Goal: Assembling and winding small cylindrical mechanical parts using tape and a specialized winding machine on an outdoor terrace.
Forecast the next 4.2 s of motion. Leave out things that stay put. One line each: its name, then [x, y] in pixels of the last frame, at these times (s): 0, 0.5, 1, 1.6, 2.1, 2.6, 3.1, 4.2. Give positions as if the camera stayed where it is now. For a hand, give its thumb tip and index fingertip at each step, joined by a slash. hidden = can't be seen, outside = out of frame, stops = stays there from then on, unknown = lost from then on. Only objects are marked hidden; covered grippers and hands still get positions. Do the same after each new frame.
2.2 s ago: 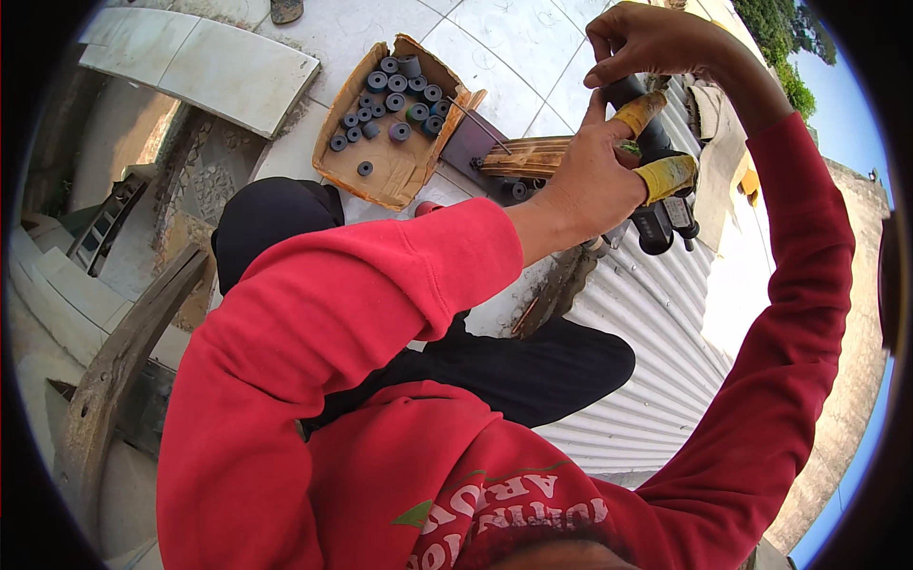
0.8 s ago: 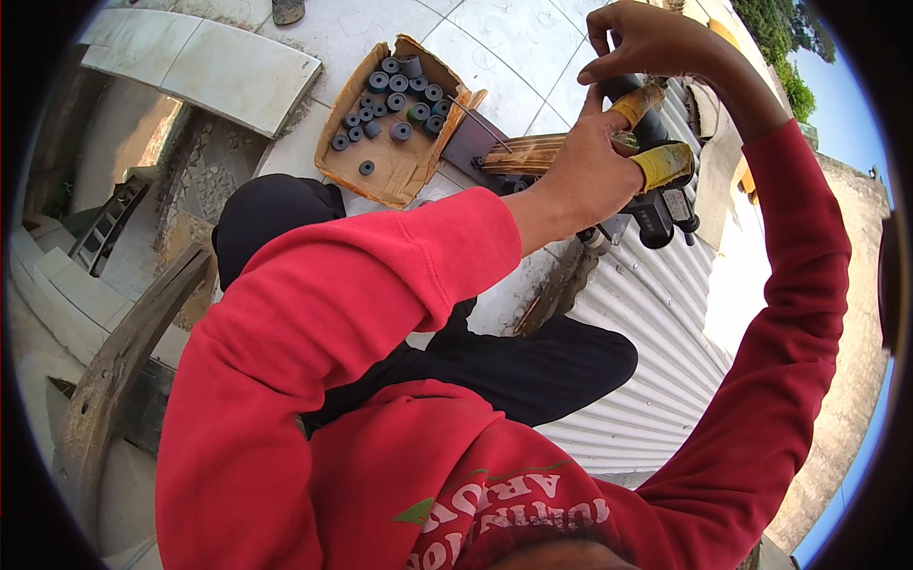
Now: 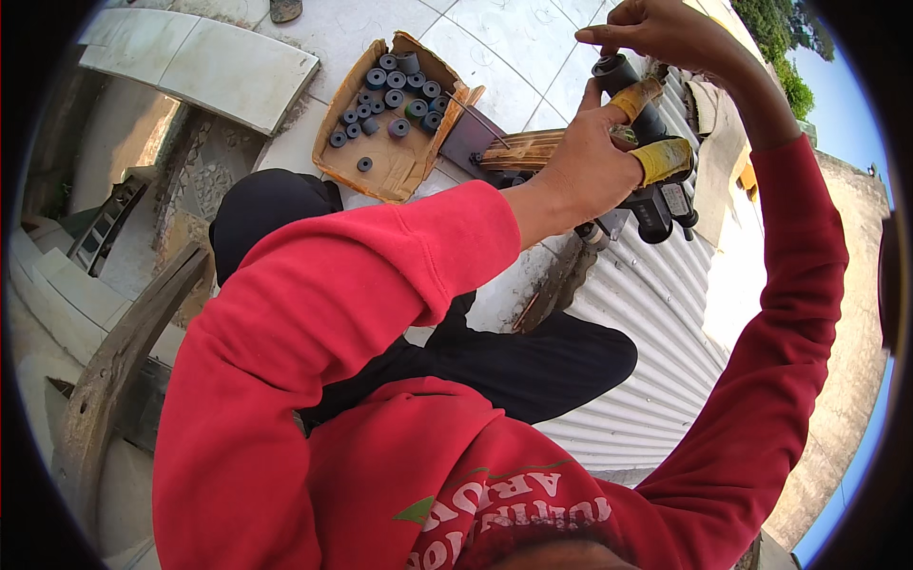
left hand: [661, 166]/[655, 113] [650, 162]/[651, 116] [661, 163]/[654, 115] [660, 162]/[655, 119] [648, 155]/[644, 113] [650, 154]/[646, 117] [651, 150]/[649, 115] [469, 253]/[489, 239]
right hand: [598, 49]/[619, 54] [602, 65]/[620, 58] [608, 66]/[625, 61] [610, 69]/[616, 53] [607, 73]/[616, 59] [613, 66]/[630, 62] [600, 72]/[625, 66] [501, 315]/[534, 278]

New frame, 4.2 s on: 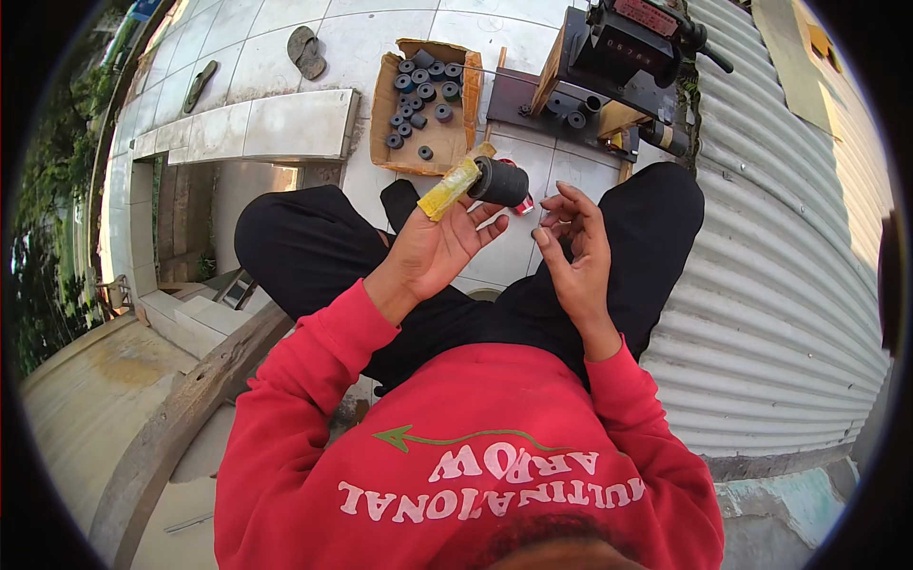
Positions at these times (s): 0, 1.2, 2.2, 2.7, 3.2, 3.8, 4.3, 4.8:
dark gray thread spool: [501, 182] [546, 234] [540, 219] [519, 224] [512, 223] [498, 217] [505, 222] [490, 202]
left hand: [455, 172]/[487, 158] [483, 254]/[453, 186] [497, 242]/[488, 183] [481, 214]/[484, 179] [491, 228]/[494, 198] [463, 204]/[493, 198] [481, 218]/[495, 199] [492, 229]/[476, 180]
right hand: [536, 235]/[562, 184] [575, 242]/[530, 225] [571, 211]/[515, 226] [535, 226]/[520, 215] [504, 251]/[530, 213] [532, 226]/[538, 198] [533, 226]/[537, 202] [531, 230]/[532, 215]

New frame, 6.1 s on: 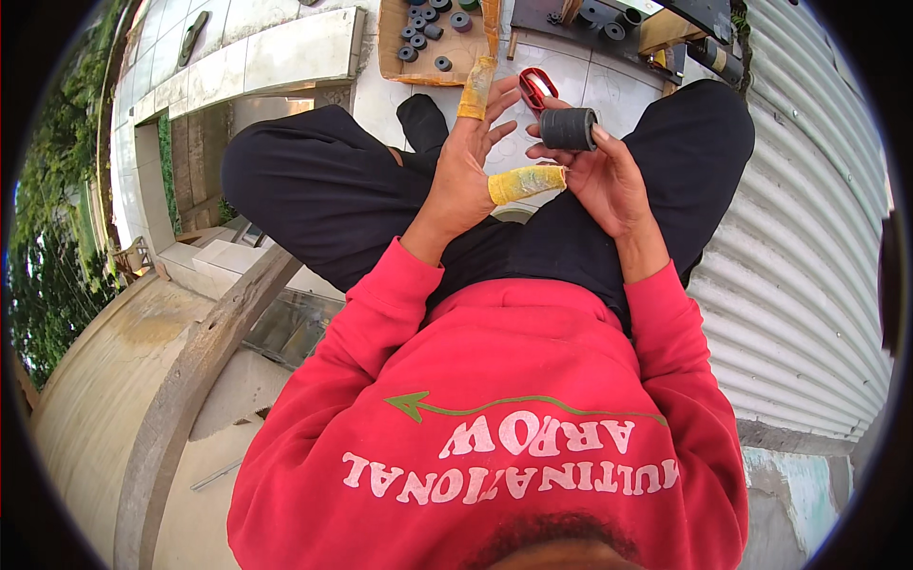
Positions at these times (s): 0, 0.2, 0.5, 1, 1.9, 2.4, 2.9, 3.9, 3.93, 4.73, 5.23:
dark gray thread spool: [566, 128] [575, 122] [570, 122] [553, 117] [541, 125] [533, 128] [512, 108] [449, 36] [449, 35] outside outside
left hand: [550, 188]/[498, 72] [553, 190]/[513, 79] [560, 186]/[525, 80] [536, 149]/[523, 99] [525, 149]/[508, 99] [532, 153]/[511, 93] [479, 115]/[475, 82] [428, 54]/[424, 41] [426, 48]/[423, 37] outside outside
right hand: [598, 124]/[548, 103] [605, 118]/[544, 107] [599, 117]/[541, 107] [590, 115]/[534, 119] [555, 146]/[561, 120] [563, 136]/[564, 122] [558, 92]/[559, 89] [508, 68]/[502, 72] [504, 64]/[498, 68] [451, 30]/[446, 36] [436, 28]/[432, 33]

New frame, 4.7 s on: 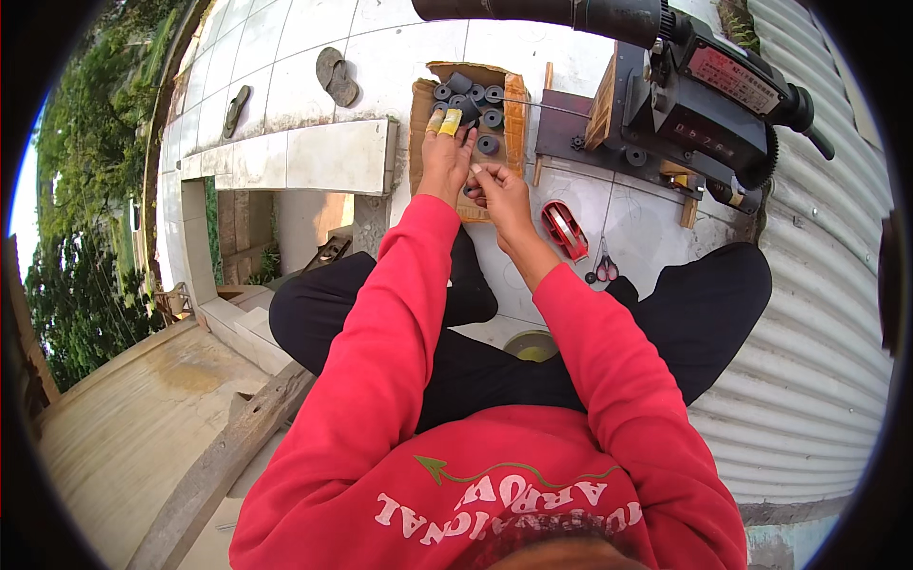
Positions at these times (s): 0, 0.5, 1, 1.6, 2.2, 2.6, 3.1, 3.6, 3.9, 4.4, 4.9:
dark gray thread spool: [464, 111] [470, 104] [470, 104] [497, 102] [505, 102] [510, 99] [516, 102] [527, 104] [531, 105] [545, 107] [545, 107]
left hand: [452, 119]/[439, 109] [447, 114]/[445, 103] [450, 113]/[449, 100] [480, 117]/[467, 97] [492, 118]/[477, 103] [498, 110]/[483, 95] [504, 113]/[493, 97] [524, 112]/[512, 100] [535, 113]/[517, 102] [522, 120]/[504, 108] [487, 88]/[481, 60]
right hand: [477, 167]/[473, 171] [463, 164]/[460, 167] [468, 161]/[464, 165] [483, 167]/[480, 172] [508, 169]/[505, 173] [510, 168]/[510, 173] [517, 169]/[516, 175] [529, 172]/[527, 176] [538, 171]/[538, 176] [563, 168]/[562, 173] [559, 192]/[564, 188]

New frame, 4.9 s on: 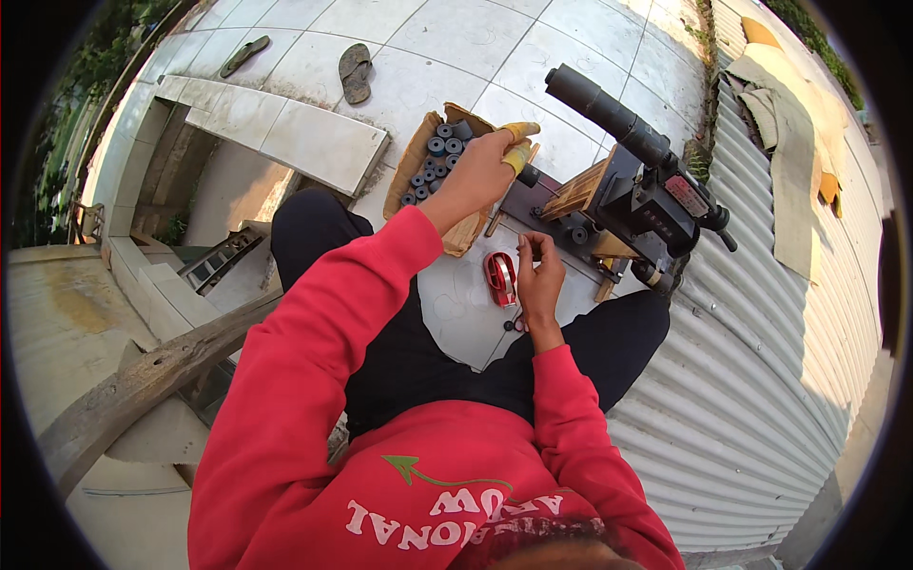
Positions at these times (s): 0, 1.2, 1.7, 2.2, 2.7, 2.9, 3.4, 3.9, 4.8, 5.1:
left hand: [514, 144]/[516, 122] [569, 222]/[585, 204] [528, 210]/[539, 196] [544, 206]/[557, 192] [567, 213]/[579, 215] [561, 218]/[571, 209] [563, 199]/[575, 185] [594, 157]/[601, 148] [606, 149]/[611, 137] [605, 150]/[611, 136]
right hand: [523, 240]/[526, 239] [519, 292]/[523, 293] [507, 296]/[512, 296] [512, 298]/[513, 301] [514, 304]/[515, 305] [510, 296]/[511, 294] [517, 305]/[518, 309] [599, 255]/[623, 206] [639, 106]/[619, 38] [633, 101]/[612, 43]

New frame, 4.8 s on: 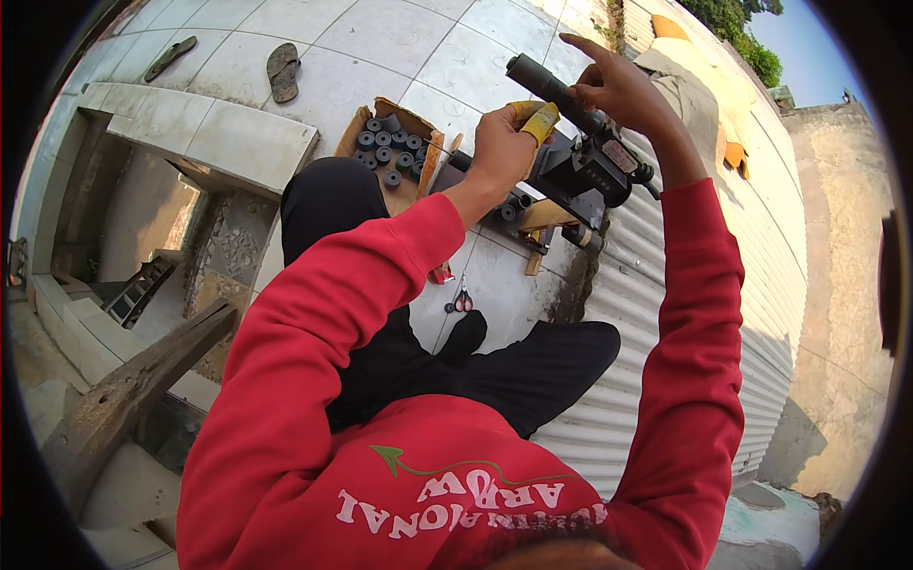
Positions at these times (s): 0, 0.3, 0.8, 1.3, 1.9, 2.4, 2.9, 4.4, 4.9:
black crank handle of the winding machine: [655, 192] [655, 192] [655, 192] [655, 192] [655, 192] [655, 192] [660, 181] [619, 199] [637, 213]
left hand: [548, 124]/[551, 115] [548, 125]/[551, 114] [548, 135]/[553, 125] [552, 143]/[554, 134] [519, 142]/[523, 133] [517, 166]/[521, 155] [509, 173]/[514, 164] [514, 145]/[524, 136] [521, 148]/[527, 138]
right hand: [576, 89]/[562, 35] [570, 86]/[553, 39] [564, 89]/[562, 78] [566, 89]/[586, 100] [600, 68]/[591, 64] [677, 202]/[682, 185] [646, 185]/[654, 165] [602, 204]/[603, 193] [619, 216]/[622, 202]

